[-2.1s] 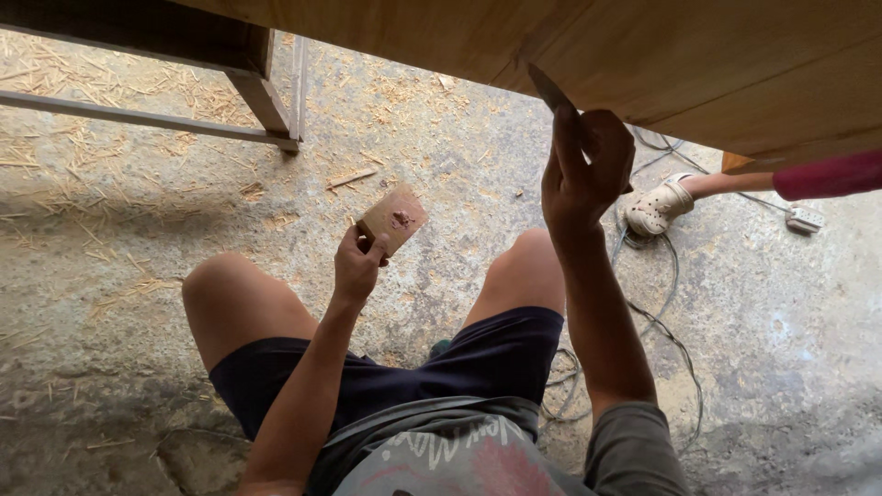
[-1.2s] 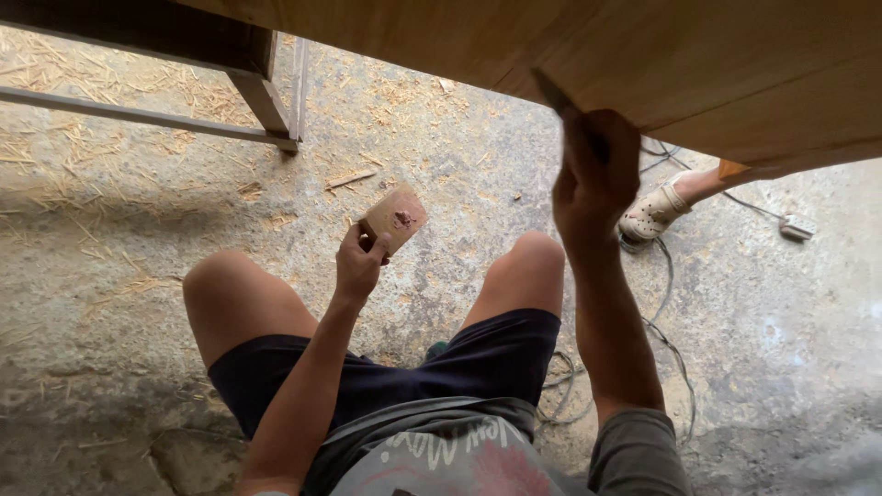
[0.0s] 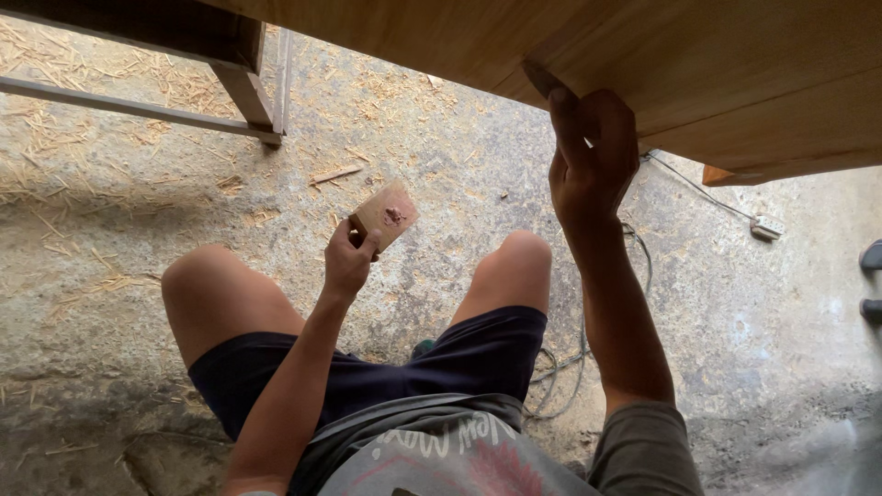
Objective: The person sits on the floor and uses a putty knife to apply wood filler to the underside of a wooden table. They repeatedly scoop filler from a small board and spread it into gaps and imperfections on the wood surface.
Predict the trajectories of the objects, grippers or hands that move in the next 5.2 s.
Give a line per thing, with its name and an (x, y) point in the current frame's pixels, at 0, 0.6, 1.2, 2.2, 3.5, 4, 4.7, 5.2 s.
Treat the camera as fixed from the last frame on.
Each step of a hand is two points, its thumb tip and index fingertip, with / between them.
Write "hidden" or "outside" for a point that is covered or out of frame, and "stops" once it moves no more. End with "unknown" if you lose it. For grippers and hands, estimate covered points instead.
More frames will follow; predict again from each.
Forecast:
narrow putty knife: (571, 105) (599, 92) (564, 99) (616, 80) (488, 200) (479, 232) (509, 177) (522, 156)
small wooden board with filler: (384, 216) (383, 218) (383, 217) (387, 212) (395, 209) (418, 213) (425, 229) (424, 160)
left hand: (377, 230)/(369, 225) (376, 231)/(368, 224) (375, 229)/(369, 223) (378, 227)/(371, 220) (386, 223)/(379, 215) (410, 228)/(401, 221) (419, 247)/(404, 240) (410, 192)/(399, 182)
right hand: (567, 106)/(556, 85) (584, 98)/(578, 69) (557, 109)/(546, 82) (613, 95)/(606, 68) (510, 195)/(477, 199) (461, 231)/(460, 223) (494, 185)/(501, 169) (521, 164)/(530, 142)

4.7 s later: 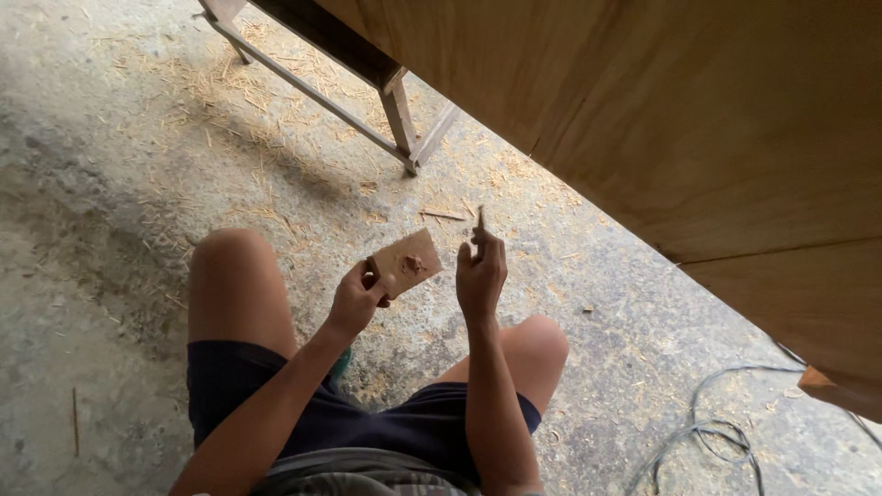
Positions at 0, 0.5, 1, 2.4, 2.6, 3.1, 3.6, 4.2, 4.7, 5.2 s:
narrow putty knife: (481, 242) (493, 226) (468, 217) (565, 152) (567, 147) (580, 153) (560, 164) (565, 144) (557, 147) (573, 150)
small wooden board with filler: (405, 265) (419, 207) (445, 181) (440, 172) (438, 173) stops
left hand: (392, 275)/(387, 269) (397, 222)/(397, 218) (432, 186)/(428, 180) (426, 176)/(425, 178) (424, 177)/(423, 179) stops
right hand: (466, 244)/(476, 233) (489, 232)/(502, 217) (472, 220)/(474, 210) (564, 160)/(569, 142) (564, 157)/(568, 139) (575, 166)/(577, 144) (554, 170)/(555, 148) (560, 154)/(562, 134) (553, 153)/(552, 127) (568, 162)/(568, 139)

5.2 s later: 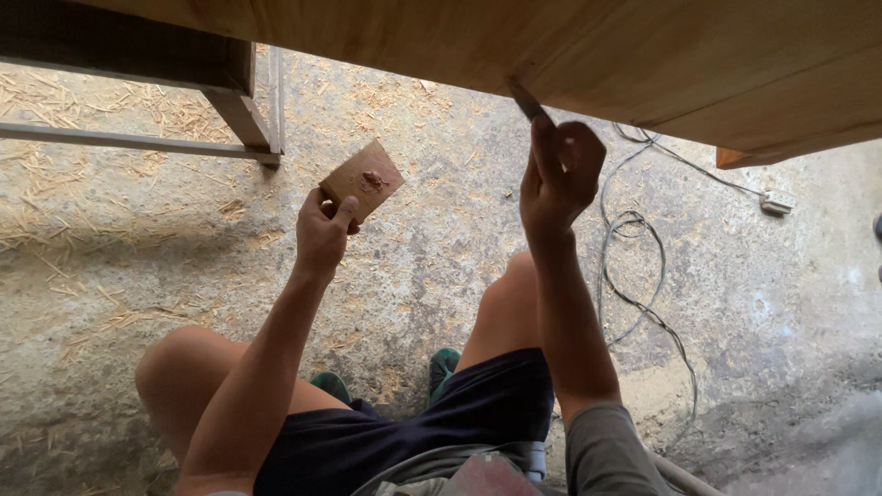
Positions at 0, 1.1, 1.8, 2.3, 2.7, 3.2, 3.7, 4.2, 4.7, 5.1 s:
narrow putty knife: (544, 124) (552, 147) (542, 139) (533, 143) (530, 131) (528, 130) (538, 139) (557, 115) (556, 123) (545, 134)
right hand: (536, 133)/(540, 118) (545, 149)/(548, 136) (532, 150)/(534, 136) (522, 148)/(521, 136) (524, 139)/(522, 125) (520, 137)/(518, 125) (533, 140)/(532, 129) (550, 127)/(546, 113) (555, 133)/(547, 115) (548, 145)/(535, 124)

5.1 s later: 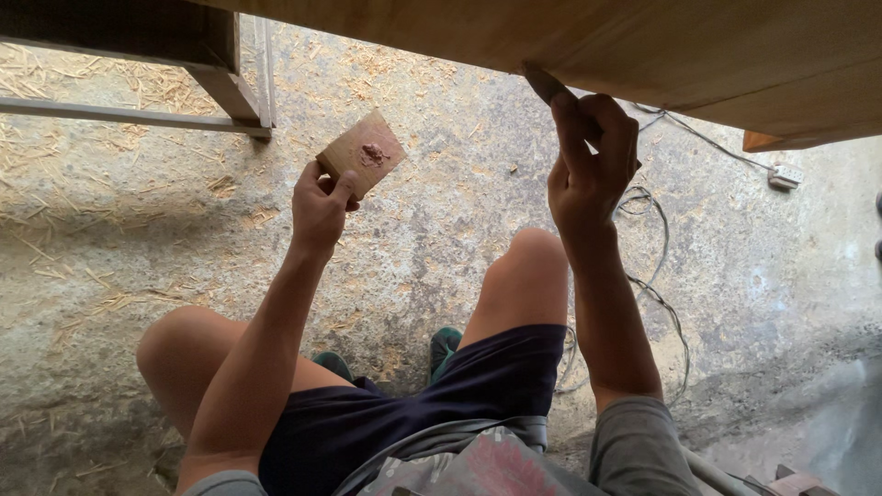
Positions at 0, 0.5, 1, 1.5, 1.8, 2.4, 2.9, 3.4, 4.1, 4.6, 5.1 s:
narrow putty knife: (568, 105) (555, 110) (579, 82) (570, 99) (578, 89) (660, 109) (621, 146) (858, 124) hidden hidden hidden
small wooden board with filler: (362, 156) (360, 155) (363, 156) (359, 158) (361, 154) (386, 146) (383, 138) (391, 124) (443, 165) (452, 169) (454, 172)
left hand: (350, 172)/(341, 166) (350, 170)/(343, 164) (352, 172)/(344, 167) (348, 173)/(342, 166) (350, 169)/(344, 161) (372, 156)/(367, 151) (367, 146)/(363, 138) (376, 135)/(370, 126) (415, 184)/(417, 162) (426, 184)/(426, 161) (429, 185)/(430, 168)
right hand: (570, 118)/(558, 93) (557, 124)/(543, 102) (585, 93)/(574, 73) (573, 106)/(567, 84) (575, 102)/(572, 83) (660, 118)/(669, 96) (627, 144)/(645, 118) (824, 131)/(881, 107) unknown

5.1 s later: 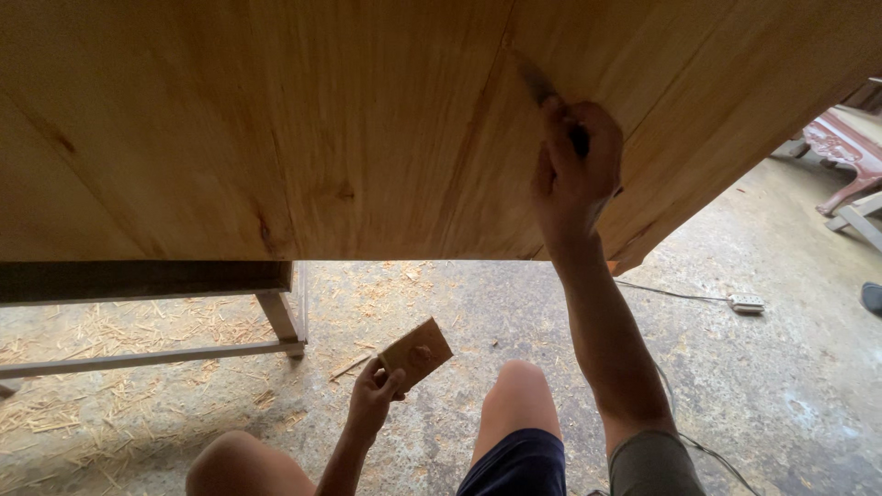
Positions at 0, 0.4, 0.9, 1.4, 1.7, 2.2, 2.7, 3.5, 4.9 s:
narrow putty knife: (558, 113) (567, 114) (553, 102) (555, 101) (576, 102) (589, 102) (563, 101) (578, 97) (529, 247)
right hand: (556, 121)/(547, 100) (559, 127)/(553, 94) (555, 120)/(544, 99) (554, 111)/(545, 88) (577, 115)/(567, 88) (577, 98)/(570, 90) (558, 103)/(546, 80) (558, 91)/(561, 101) (515, 248)/(509, 245)

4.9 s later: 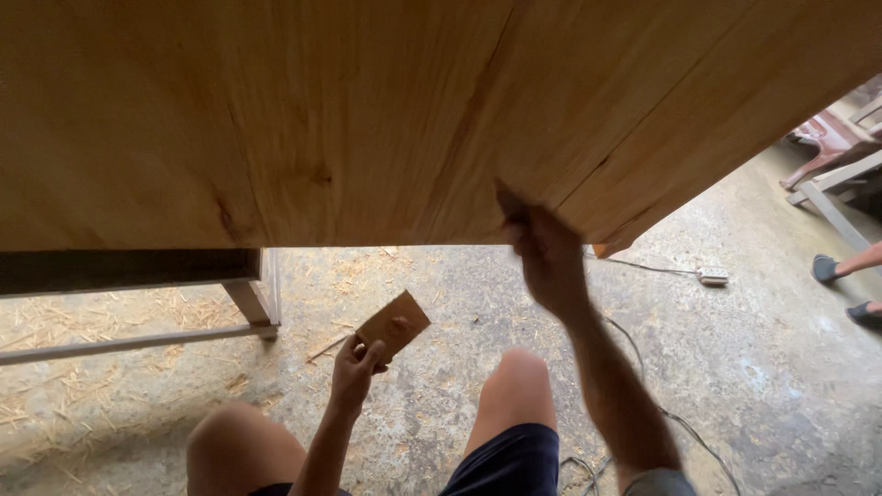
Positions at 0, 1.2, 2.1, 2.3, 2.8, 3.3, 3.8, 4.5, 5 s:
narrow putty knife: (525, 220) (471, 337) (452, 343) (449, 346) (455, 336) (464, 344) (582, 216) (595, 191) (598, 203)
small wooden board with filler: (393, 327) (418, 345) (401, 337) (402, 339) (400, 352) (381, 377) (381, 365) (390, 361) (394, 363)
left hand: (379, 341)/(377, 332) (417, 359)/(401, 353) (402, 358)/(382, 354) (404, 358)/(387, 355) (397, 366)/(385, 367) (373, 388)/(365, 392) (371, 372)/(368, 373) (378, 371)/(375, 366) (381, 371)/(379, 365)
right hand: (510, 221)/(503, 218) (462, 339)/(464, 338) (458, 348)/(452, 340) (454, 350)/(449, 342) (461, 341)/(458, 336) (465, 349)/(466, 339) (577, 216)/(578, 208) (592, 199)/(594, 181) (583, 207)/(580, 191)

